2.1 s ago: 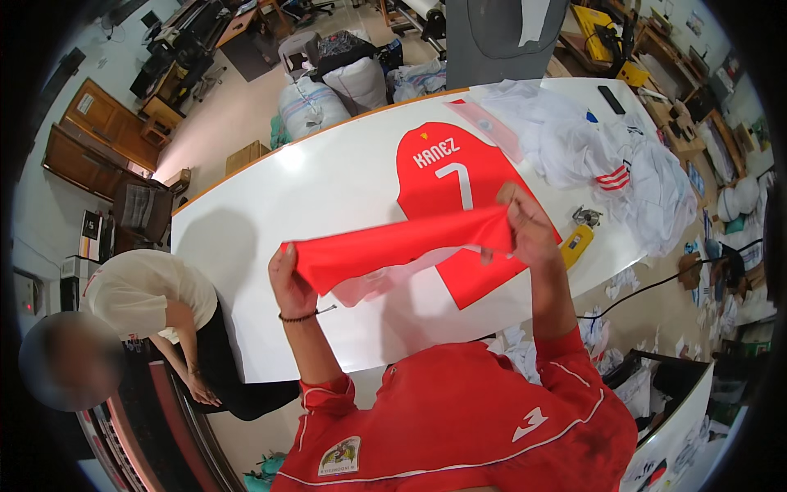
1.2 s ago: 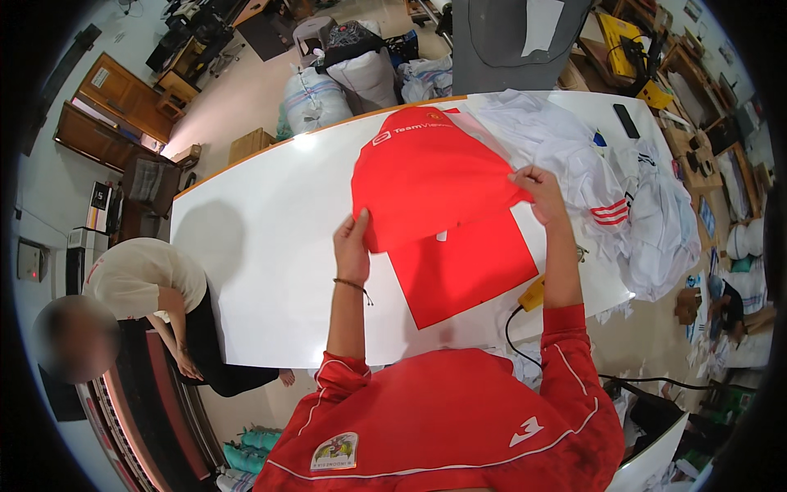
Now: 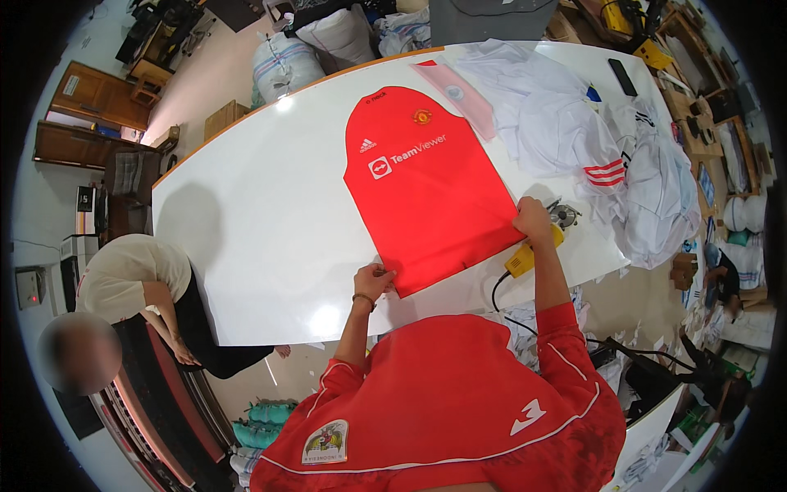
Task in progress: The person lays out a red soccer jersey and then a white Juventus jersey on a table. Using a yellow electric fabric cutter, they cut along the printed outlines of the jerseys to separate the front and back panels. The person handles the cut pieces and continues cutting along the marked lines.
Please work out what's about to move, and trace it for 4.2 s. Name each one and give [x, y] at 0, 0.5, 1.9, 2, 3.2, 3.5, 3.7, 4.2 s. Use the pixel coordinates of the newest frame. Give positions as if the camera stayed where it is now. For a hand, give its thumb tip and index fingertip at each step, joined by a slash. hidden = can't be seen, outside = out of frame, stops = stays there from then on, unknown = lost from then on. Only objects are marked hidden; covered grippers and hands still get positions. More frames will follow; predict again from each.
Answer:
red jersey front panel with TeamViewer logo: [424, 191] [411, 196] [358, 225] [358, 223] [355, 177] [363, 174] [369, 174] [362, 242]
red jersey back panel with KANEZ 7: hidden hidden hidden hidden [363, 193] [370, 188] [373, 186] [368, 255]
left hand: [394, 271]/[389, 271] [378, 268]/[366, 271] [349, 302]/[344, 287] [349, 302]/[346, 286] [316, 163]/[304, 148] [373, 232]/[368, 209] [364, 229]/[364, 218] [350, 244]/[344, 239]
right hand: [518, 219]/[521, 209] [493, 229]/[502, 221] [422, 304]/[413, 272] [429, 304]/[418, 272] [432, 140]/[434, 117] [422, 222]/[416, 195] [429, 220]/[423, 201] [433, 226]/[431, 217]

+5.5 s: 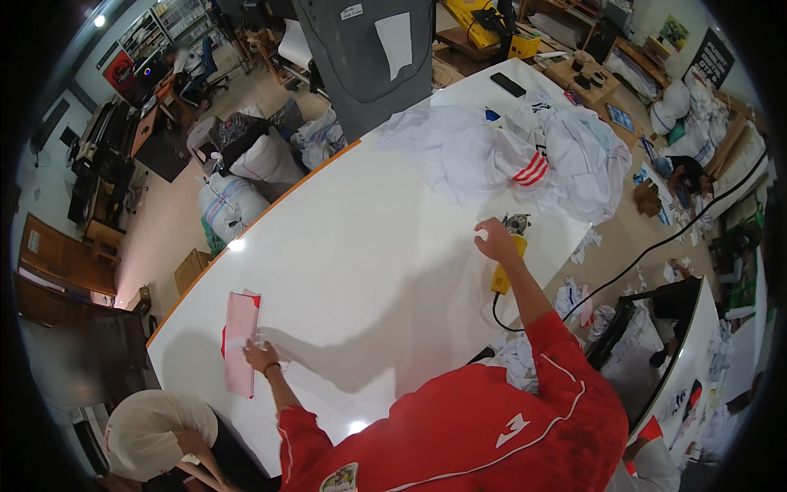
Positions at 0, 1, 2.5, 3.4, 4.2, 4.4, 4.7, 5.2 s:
red jersey front panel with TeamViewer logo: [240, 343] [263, 323] stops
red jersey back panel with KANEZ 7: [242, 344] [265, 324] stops
white fabric with red stripes: [510, 160] [422, 287] [354, 298] [491, 122] stops
white Juventus jersey printed sheet: [572, 154] [572, 154] [572, 154] [458, 206] [481, 114] [542, 45] [325, 285] [349, 264]
white fabric with yellow and blue print: hidden [519, 135] [519, 135] [519, 135] [514, 161] [516, 153] [514, 163] [504, 181]
left hand: [268, 341]/[250, 336] [391, 332]/[378, 320] [332, 308]/[326, 296] [411, 300]/[408, 292] [162, 339]/[171, 327] [127, 357]/[127, 348] [107, 407]/[100, 401] [132, 435]/[121, 439]
right hand: [478, 237]/[477, 229] [406, 333]/[400, 325] [392, 321]/[381, 305] [493, 161]/[503, 139] [514, 154]/[512, 146] [519, 135]/[516, 128] [505, 158]/[501, 143] [436, 171]/[429, 157]

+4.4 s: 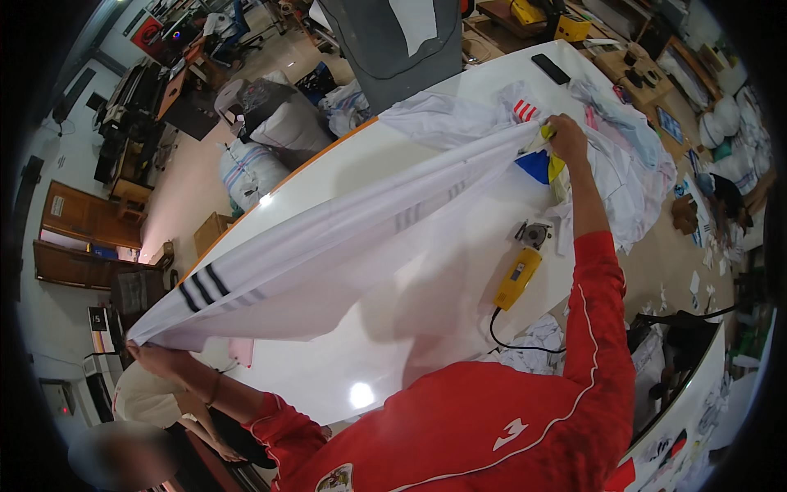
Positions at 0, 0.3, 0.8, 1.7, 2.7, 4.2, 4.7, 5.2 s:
white Juventus jersey printed sheet: [350, 246] [324, 273] [282, 327] [280, 433] [342, 433] [306, 294] [325, 270] [326, 276]
white fabric with yellow and blue print: [544, 162] [540, 172] [519, 194] stops
left hand: [131, 339]/[132, 328] [114, 377]/[109, 371] [135, 402]/[125, 404] [192, 319]/[177, 295] [236, 365]/[246, 340] [206, 292]/[195, 282] [393, 321]/[374, 300] [365, 315]/[362, 310]
right hand: [556, 132]/[553, 123] [536, 157]/[533, 139] [450, 167]/[444, 151] [380, 243]/[379, 227] [390, 381]/[397, 349] [421, 182]/[414, 166] [413, 289]/[414, 285] [424, 279]/[416, 273]

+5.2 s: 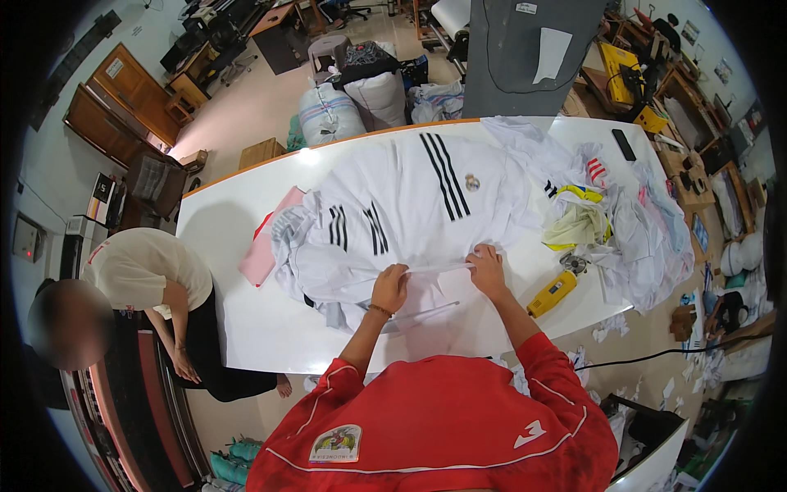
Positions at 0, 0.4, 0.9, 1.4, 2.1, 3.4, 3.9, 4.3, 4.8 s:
white Juventus jersey printed sheet: [400, 221] [385, 248] [480, 263] [514, 260] [438, 207] [407, 234] [400, 231] [392, 205] [404, 225]
left hand: [408, 277]/[407, 271] [385, 271]/[372, 262] [402, 284]/[393, 229] [394, 256]/[391, 242] [214, 173]/[208, 176] [283, 299]/[282, 290] [256, 287]/[253, 276] [227, 209]/[227, 199] [214, 306]/[203, 295]
right hand: [470, 267]/[466, 258] [488, 275]/[476, 261] [594, 212]/[592, 189] [671, 213]/[675, 189] [644, 115]/[638, 110] [478, 292]/[481, 282] [503, 256]/[509, 249] [557, 155]/[558, 139] [607, 213]/[609, 192]

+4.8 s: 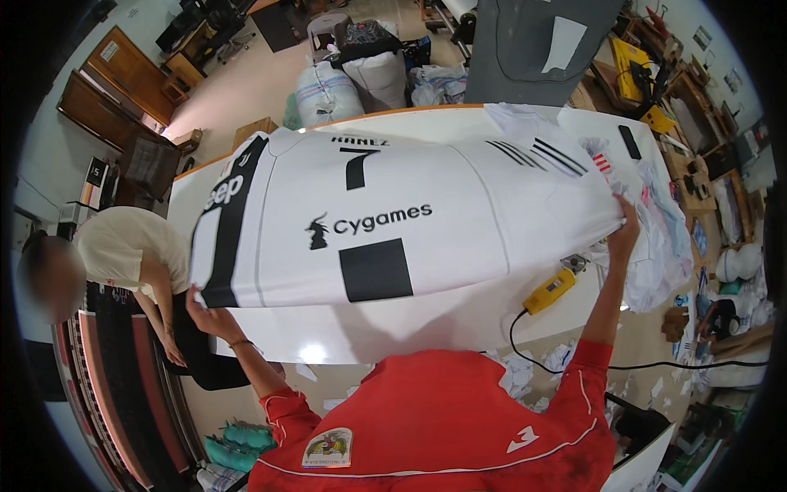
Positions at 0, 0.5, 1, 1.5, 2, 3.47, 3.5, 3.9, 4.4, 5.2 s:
white Juventus jersey printed sheet: [400, 215] [395, 220] [386, 235] stops
yellow electric fabric cutter: [551, 288] [551, 288] [552, 289] [532, 296] [510, 281] [483, 330] [482, 328] [482, 315] [475, 290] [453, 226]
left hand: [203, 296]/[191, 285] [279, 329]/[276, 318] [311, 291]/[300, 283] [318, 307]/[287, 294] [326, 324]/[285, 314] [350, 318]/[329, 297] [350, 317]/[329, 296] [352, 311]/[332, 292] stops
right hand: [611, 211]/[615, 190] [557, 268]/[581, 267] [549, 277]/[556, 282] [525, 294]/[533, 281] [503, 287]/[516, 276] [483, 354]/[505, 327] [483, 353]/[506, 325] [485, 340]/[506, 312] [479, 315]/[499, 286] [460, 252]/[475, 223]

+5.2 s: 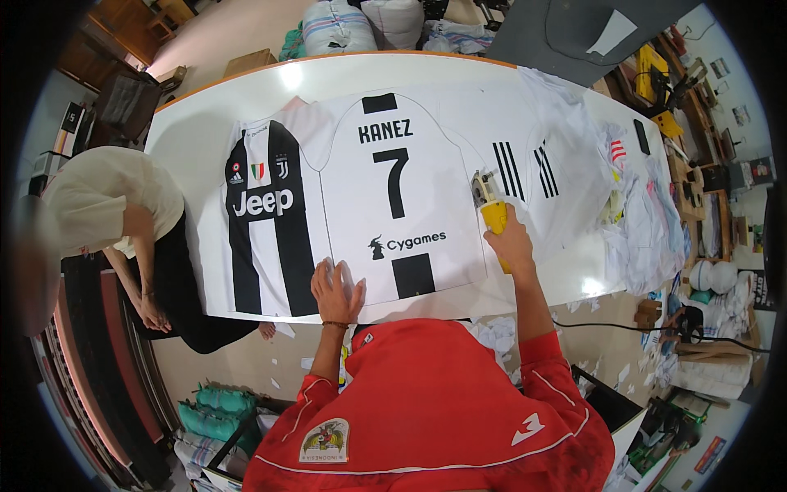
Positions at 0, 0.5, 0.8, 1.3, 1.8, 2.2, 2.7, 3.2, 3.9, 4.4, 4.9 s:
yellow electric fabric cutter: [493, 212] [483, 177] [481, 162] [490, 154] [486, 150] [475, 146] [462, 132] [452, 111] [429, 88] [404, 79] [458, 100]
right hand: [489, 234]/[506, 204] [479, 198]/[498, 170] [478, 184]/[493, 157] [494, 175]/[497, 140] [495, 171]/[493, 135] [481, 167]/[484, 132] [467, 153]/[473, 119] [457, 132]/[459, 100] [443, 106]/[433, 75] [418, 96]/[411, 67] [450, 115]/[454, 109]

